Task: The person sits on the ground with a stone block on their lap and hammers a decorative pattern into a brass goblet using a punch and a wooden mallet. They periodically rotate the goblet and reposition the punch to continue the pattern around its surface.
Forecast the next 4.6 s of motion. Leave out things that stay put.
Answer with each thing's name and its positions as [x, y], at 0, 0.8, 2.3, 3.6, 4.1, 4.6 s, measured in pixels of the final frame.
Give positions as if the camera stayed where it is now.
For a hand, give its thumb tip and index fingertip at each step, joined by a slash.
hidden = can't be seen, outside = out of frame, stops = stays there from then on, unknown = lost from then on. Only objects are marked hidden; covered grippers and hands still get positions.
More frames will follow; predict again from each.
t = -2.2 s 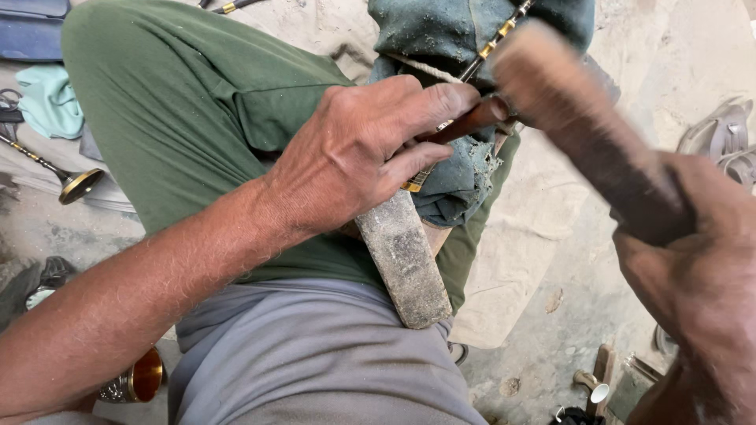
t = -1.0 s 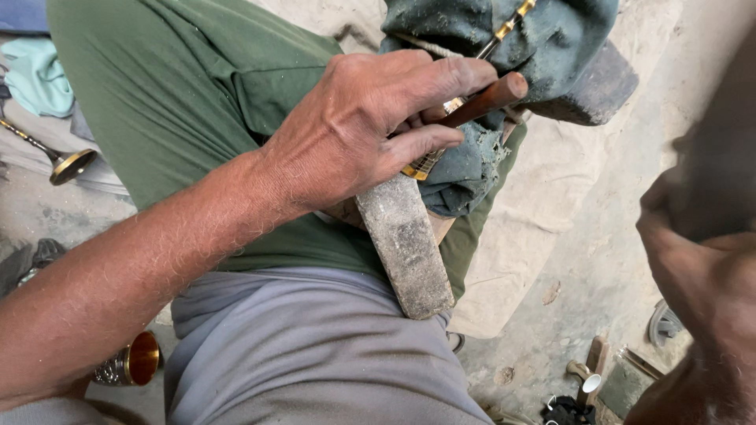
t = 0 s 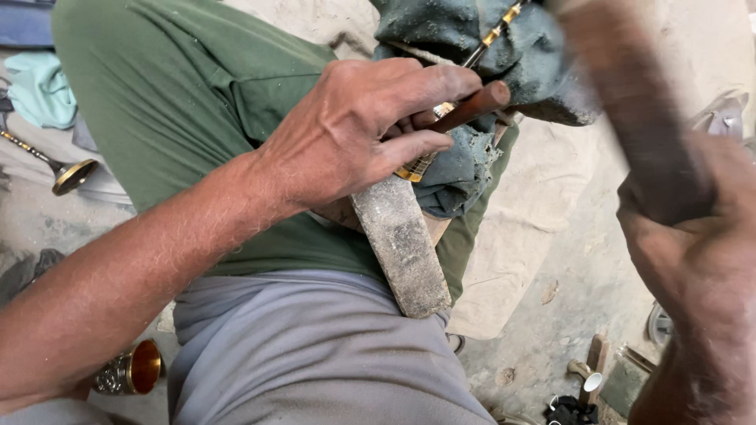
wooden mallet stick: [638, 112] [711, 184] [698, 215] [739, 197] [718, 158] [676, 148]
reddish-brown metal punch: [467, 110] [467, 111] [477, 107] [469, 120] [470, 119] [471, 126]
left hand: [446, 145]/[480, 74] [441, 151]/[482, 89] [454, 145]/[493, 81] [455, 148]/[479, 99] [456, 148]/[486, 102] [457, 146]/[493, 104]
right hand: [644, 204]/[657, 182] [631, 190]/[660, 146] [637, 189]/[679, 133] [607, 243]/[666, 163] [610, 221]/[670, 145] [623, 228]/[662, 171]

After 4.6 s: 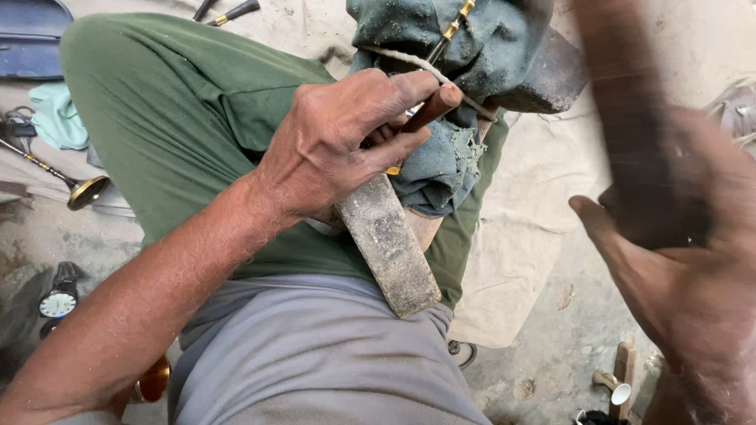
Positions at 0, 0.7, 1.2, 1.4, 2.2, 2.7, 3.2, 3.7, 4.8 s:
wooden mallet stick: [632, 118] [689, 197] [472, 99] [453, 83] [630, 102] [612, 14] [564, 222] [626, 207] [612, 148]
reddish-brown metal punch: [428, 111] [434, 115] [358, 100] [361, 103] [346, 30] [367, 40] [198, 71] [405, 85] [414, 106]
black engraved brass goblet: [433, 57] [433, 57] [403, 100] [395, 102] [406, 54] stops
left hand: [419, 133]/[443, 86] [423, 138]/[444, 98] [356, 123]/[363, 86] [347, 124]/[361, 88] [355, 81]/[350, 22] [369, 93]/[364, 20] [196, 95]/[179, 58] [403, 121]/[415, 47] [398, 147]/[441, 80]
right hand: [592, 204]/[621, 142] [576, 216]/[626, 147] [420, 159]/[453, 121] [383, 138]/[425, 81] [571, 94]/[611, 53] [623, 86]/[652, 55] [435, 201]/[470, 192] [568, 198]/[618, 159] [557, 227]/[598, 216]

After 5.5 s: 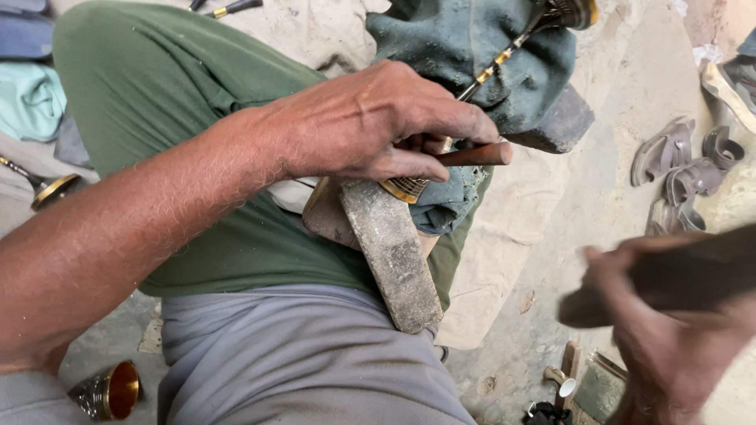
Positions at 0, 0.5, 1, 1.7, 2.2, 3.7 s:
wooden mallet stick: [679, 274] [675, 255] [637, 189] [561, 211] [639, 226] [650, 270]
reddish-brown metal punch: [470, 156] [468, 155] [475, 172] [485, 168] [484, 168] [479, 162]
left hand: [438, 187]/[486, 147] [460, 189]/[505, 149] [458, 200]/[505, 167] [459, 192]/[507, 154] [460, 196]/[514, 162] [457, 190]/[502, 153]
right hand: [585, 261]/[615, 261] [568, 252]/[598, 252] [548, 269]/[585, 237] [534, 271]/[564, 264] [541, 268]/[566, 261] [562, 254]/[586, 250]

